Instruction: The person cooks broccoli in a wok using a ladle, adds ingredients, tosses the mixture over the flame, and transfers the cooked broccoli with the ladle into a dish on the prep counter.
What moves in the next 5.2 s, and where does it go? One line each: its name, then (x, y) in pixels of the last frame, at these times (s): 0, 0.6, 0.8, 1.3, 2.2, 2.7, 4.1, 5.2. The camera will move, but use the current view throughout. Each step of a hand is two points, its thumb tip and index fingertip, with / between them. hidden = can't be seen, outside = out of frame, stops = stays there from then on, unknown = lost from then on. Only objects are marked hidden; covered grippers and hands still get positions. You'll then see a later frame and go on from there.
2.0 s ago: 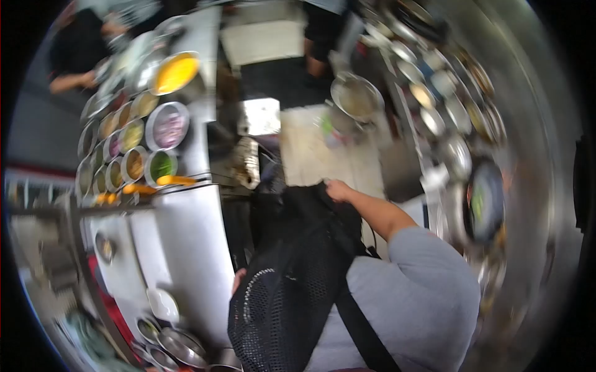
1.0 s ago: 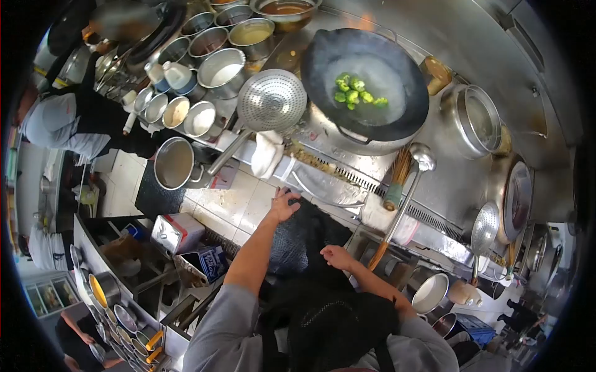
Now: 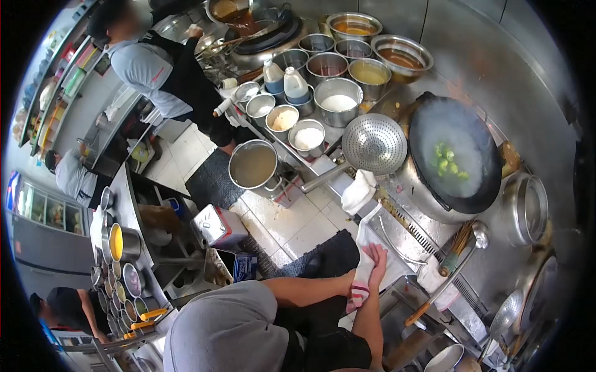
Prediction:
white towel with pink stripes: (363, 265) (369, 249) (365, 256) (382, 254) (380, 266) (382, 264) (374, 272) (383, 242)
left hand: (371, 276)/(379, 270) (370, 269)/(371, 269) (369, 257)/(377, 264) (371, 269)/(368, 274) (389, 273)/(386, 277) (385, 268)/(383, 267) (381, 272)/(390, 274) (298, 256)/(292, 246)
right hand: (383, 250)/(376, 244) (376, 253)/(375, 247) (378, 262)/(385, 251) (382, 258)/(379, 252) (380, 279)/(383, 279) (379, 270)/(375, 265) (383, 269)/(375, 264) (431, 302)/(456, 297)

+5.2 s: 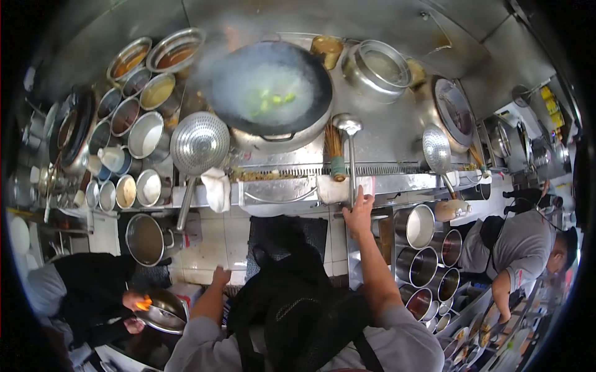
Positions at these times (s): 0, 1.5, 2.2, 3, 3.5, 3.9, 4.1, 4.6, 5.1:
steel ladle with wooden handle: (352, 167) (398, 76) (397, 52) (397, 51) (396, 80) (392, 48) (374, 35) (374, 82) (325, 115)
left hand: (232, 269)/(223, 266) (270, 251)/(271, 252) (263, 252)/(266, 254) (259, 244)/(260, 244) (262, 252)/(264, 253) (256, 241)/(257, 242) (256, 248)/(259, 249) (245, 261)/(245, 261) (228, 258)/(224, 256)
right hand: (349, 208)/(364, 186) (403, 81)/(405, 80) (398, 57)/(399, 60) (403, 48)/(405, 50) (401, 83)/(403, 85) (401, 46)/(405, 49) (383, 38)/(386, 40) (403, 115)/(399, 96) (350, 148)/(341, 128)

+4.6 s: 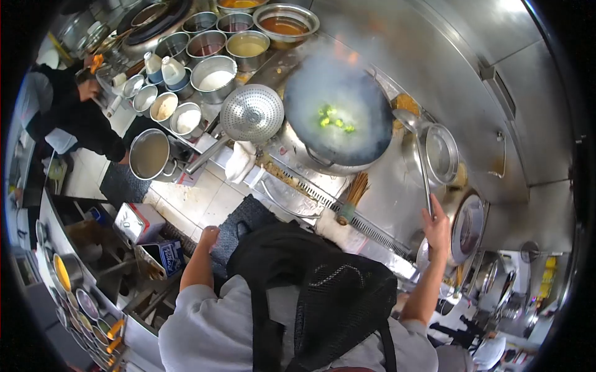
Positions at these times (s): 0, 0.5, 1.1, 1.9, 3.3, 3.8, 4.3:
steel ladle with wooden handle: (423, 167) (368, 166) (350, 154) (385, 173) (384, 208) (366, 213) (364, 219)
left hand: (220, 231)/(220, 231) (209, 220)/(207, 215) (264, 214)/(265, 201) (321, 192)/(329, 165) (220, 268)/(219, 267) (192, 259)/(194, 257) (155, 265)/(158, 265)
right hand: (426, 211)/(434, 195) (369, 207)/(373, 187) (366, 193)/(366, 172) (402, 211)/(403, 193) (371, 234)/(383, 227) (345, 248)/(354, 240) (274, 297)/(279, 291)

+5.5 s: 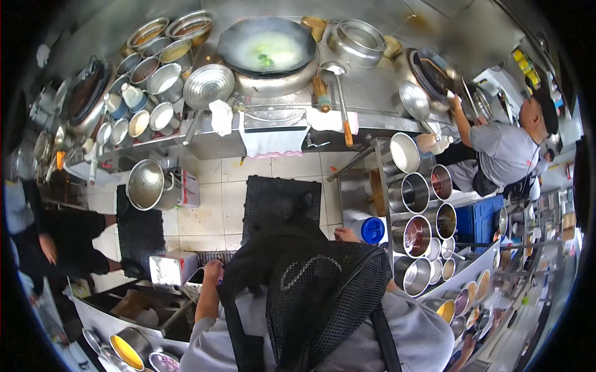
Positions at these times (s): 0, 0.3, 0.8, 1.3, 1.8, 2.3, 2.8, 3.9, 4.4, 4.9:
steel ladle with wooden handle: (341, 100) (341, 100) (341, 100) (342, 96) (350, 77) (375, 24) (417, 27) (430, 31) (432, 24) (365, 57)
left hand: (220, 260)/(221, 262) (218, 249)/(219, 254) (228, 194)/(227, 194) (274, 109)/(273, 108) (272, 101)/(271, 100) stops
right hand: (332, 237)/(333, 235) (330, 242)/(331, 237) (320, 237)/(320, 236) (351, 130)/(358, 118) (356, 99)/(359, 96) (368, 35)/(373, 35) (412, 27)/(413, 29) (431, 41)/(431, 40) (426, 40)/(433, 35) (366, 86)/(373, 78)

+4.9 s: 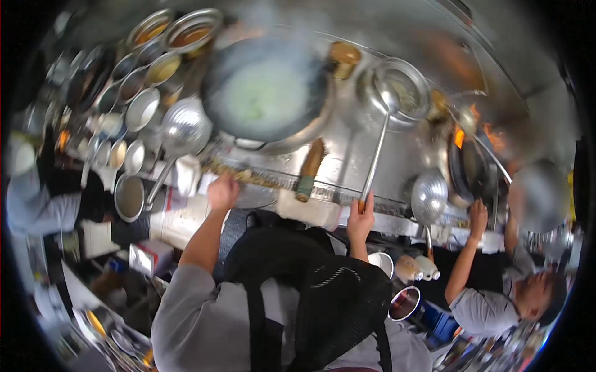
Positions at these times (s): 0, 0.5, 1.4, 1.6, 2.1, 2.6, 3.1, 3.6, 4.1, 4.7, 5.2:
steel ladle with wooden handle: (377, 153) (323, 204) hidden hidden hidden (292, 230) (310, 211) (333, 189) stops
plain white cloth: (186, 175) (186, 175) (186, 175) (186, 175) (186, 175) (186, 175) (186, 175) (186, 175) (184, 175) (176, 187) (181, 210)
left hand: (234, 182)/(231, 180) (223, 200)/(223, 194) (197, 324)/(198, 323) (176, 353)/(174, 352) outside (165, 359)/(161, 365) (149, 270)/(143, 263) (179, 204)/(166, 191) (175, 176)/(174, 169) (146, 211)/(130, 181) (150, 215)/(149, 199)
right hand: (357, 201)/(373, 190) (314, 238)/(328, 225) (185, 252)/(181, 246) (197, 254)/(196, 251) (209, 249)/(211, 246) (206, 255)/(208, 249) (287, 235)/(295, 223) (316, 218)/(331, 202) (257, 212)/(267, 190) (176, 173)/(159, 166) (188, 190)/(166, 188)

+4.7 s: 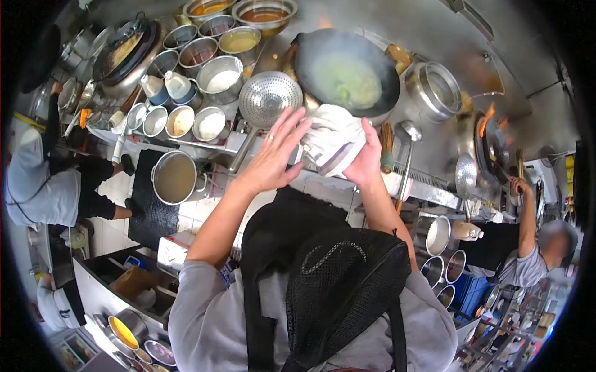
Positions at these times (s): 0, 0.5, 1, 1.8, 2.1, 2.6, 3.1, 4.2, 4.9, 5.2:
plain white cloth: (332, 139) (337, 163) (323, 166) (350, 174) (327, 165) (313, 128) (320, 143) (316, 156) (294, 148) (311, 148)
left hand: (298, 161)/(309, 117) (313, 163)/(318, 144) (327, 133)/(329, 107) (345, 160)/(337, 131) (364, 162)/(355, 142) (315, 86)/(296, 80) (278, 118)/(280, 118) (301, 153)/(305, 144) (271, 125)/(308, 131) (296, 112)/(336, 117)
right hand: (367, 118)/(332, 112) (369, 137)/(335, 135) (327, 192)/(316, 176) (336, 151)/(354, 138) (339, 173)/(337, 140) (356, 173)/(349, 158) (372, 149)/(370, 143) (336, 150)/(334, 144) (374, 129)/(367, 94) (314, 117)/(318, 94)

